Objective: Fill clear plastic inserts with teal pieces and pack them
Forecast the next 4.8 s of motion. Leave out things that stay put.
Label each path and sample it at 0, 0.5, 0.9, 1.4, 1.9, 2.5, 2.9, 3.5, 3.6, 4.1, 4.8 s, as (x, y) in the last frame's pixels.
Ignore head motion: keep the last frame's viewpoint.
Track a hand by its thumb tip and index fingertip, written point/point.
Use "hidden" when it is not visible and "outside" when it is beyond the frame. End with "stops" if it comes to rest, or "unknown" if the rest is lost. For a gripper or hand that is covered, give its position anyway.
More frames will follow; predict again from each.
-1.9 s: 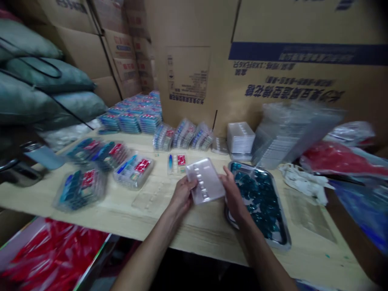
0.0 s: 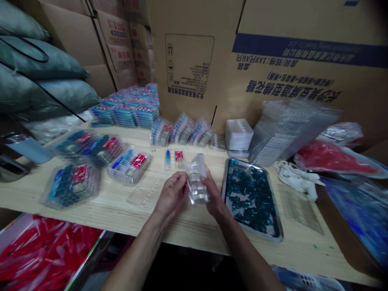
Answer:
stack of clear plastic inserts: (198, 178) (204, 154) (211, 156) stops
clear plastic insert: (193, 184) (187, 192) (198, 198) (212, 188) (212, 188) (212, 188) hidden hidden hidden hidden hidden
small teal piece: hidden hidden hidden hidden hidden hidden (239, 182) (232, 185) (233, 185) (221, 180) hidden
left hand: (189, 177)/(188, 179) (173, 185)/(173, 189) (210, 205)/(209, 202) (236, 189)/(238, 191) (241, 187)/(242, 188) (249, 187)/(248, 184) (243, 186)/(235, 182) (235, 186)/(232, 185) (235, 187)/(232, 184) (223, 182)/(222, 176) (230, 186)/(228, 186)
right hand: (203, 170)/(202, 157) (201, 157)/(206, 149) (245, 187)/(245, 174) (253, 191)/(248, 185) (257, 190)/(251, 184) (248, 189)/(244, 181) (242, 189)/(238, 185) (237, 188)/(233, 183) (236, 189)/(230, 183) (260, 189)/(251, 172) (230, 190)/(226, 184)

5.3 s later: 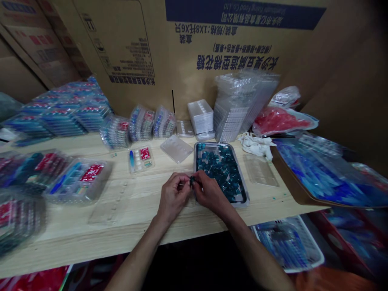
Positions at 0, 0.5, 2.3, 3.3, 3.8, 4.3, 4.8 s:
small teal piece: hidden hidden hidden hidden (183, 167) (171, 179) (174, 181)
small teal piece: (192, 180) hidden hidden hidden hidden hidden (180, 194)
right hand: (196, 183)/(191, 180) (196, 192)/(189, 191) (237, 183)/(230, 174) (221, 173)/(217, 169) (220, 174)/(217, 169) (202, 182)/(199, 177) (185, 195)/(177, 191)

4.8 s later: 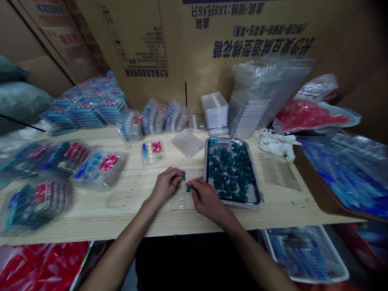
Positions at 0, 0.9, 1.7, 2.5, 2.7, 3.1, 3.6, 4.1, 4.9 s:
small teal piece: (183, 175) (176, 166) stops
small teal piece: (189, 188) (190, 179) (179, 177) (175, 170) stops
small teal piece: hidden hidden hidden hidden hidden (212, 170) (194, 169) (175, 180) hidden
small teal piece: hidden hidden hidden hidden hidden hidden (220, 166) (208, 173) (190, 183)
left hand: (181, 177)/(184, 177) (190, 180)/(190, 175) (177, 181)/(178, 176) (175, 182)/(181, 178) (197, 174)/(197, 170) (213, 170)/(211, 167) (192, 170)/(191, 165) (174, 182)/(178, 183) (183, 183)/(183, 177)
right hand: (194, 190)/(186, 185) (194, 186)/(189, 177) (220, 179)/(220, 171) (223, 174)/(219, 170) (216, 174)/(212, 166) (214, 175)/(212, 168) (223, 166)/(219, 164) (217, 176)/(214, 174) (191, 188)/(185, 182)

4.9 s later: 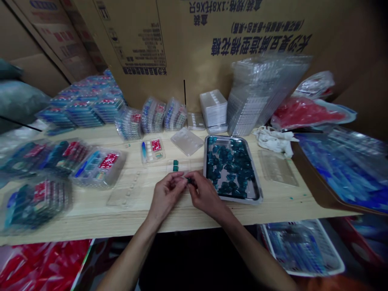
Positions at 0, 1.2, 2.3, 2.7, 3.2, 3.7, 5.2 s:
clear plastic insert: (178, 174) (178, 174) (176, 197) (158, 196) (145, 151) (150, 153) outside
blister pack with blue and red items: (153, 150) (153, 150) (153, 150) (153, 150) (153, 150) (153, 153) (7, 211)
small teal piece: (176, 162) (176, 162) (175, 183) (157, 187) (139, 139) (144, 143) outside
small teal piece: (176, 168) (176, 168) (178, 189) (165, 190) (146, 145) (151, 148) (10, 203)
small teal piece: (175, 174) (175, 174) (177, 196) (164, 195) (147, 150) (152, 152) hidden
small teal piece: hidden (171, 182) (172, 205) (156, 200) (144, 155) (149, 157) hidden
small teal piece: (190, 181) (181, 189) (171, 213) (158, 184) (147, 160) (152, 162) hidden
left hand: (184, 181)/(184, 175) (181, 190)/(179, 187) (182, 228)/(182, 215) (152, 212)/(158, 209) (129, 142)/(132, 143) (141, 156)/(142, 155) (41, 208)/(30, 198)
right hand: (191, 186)/(185, 180) (185, 193)/(182, 192) (202, 195)/(186, 186) (181, 200)/(161, 193) (149, 146)/(149, 137) (159, 151)/(161, 150) (42, 183)/(35, 176)

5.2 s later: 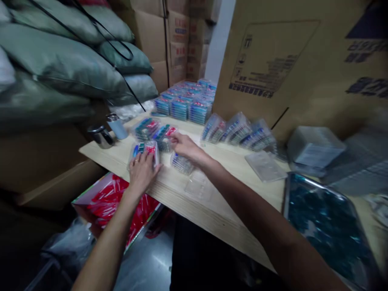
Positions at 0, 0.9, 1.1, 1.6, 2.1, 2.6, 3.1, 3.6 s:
clear plastic insert: (199, 188) (251, 193) (244, 179) (263, 192) (273, 198) stops
small teal piece: hidden hidden hidden hidden (308, 197) (295, 198) (285, 203) (276, 193)
left hand: (157, 162)/(152, 152) (240, 194)/(243, 186) (244, 180)/(231, 163) (268, 206)/(258, 202) (319, 203)/(302, 193) (302, 200)/(289, 190) (291, 207)/(283, 193) (277, 193)/(268, 187)
right hand: (170, 147)/(166, 140) (268, 203)/(260, 189) (312, 202)/(300, 187) (341, 201)/(325, 194) (310, 209)/(307, 186) (300, 205)/(294, 197) (292, 207)/(286, 204) (303, 204)/(295, 197)

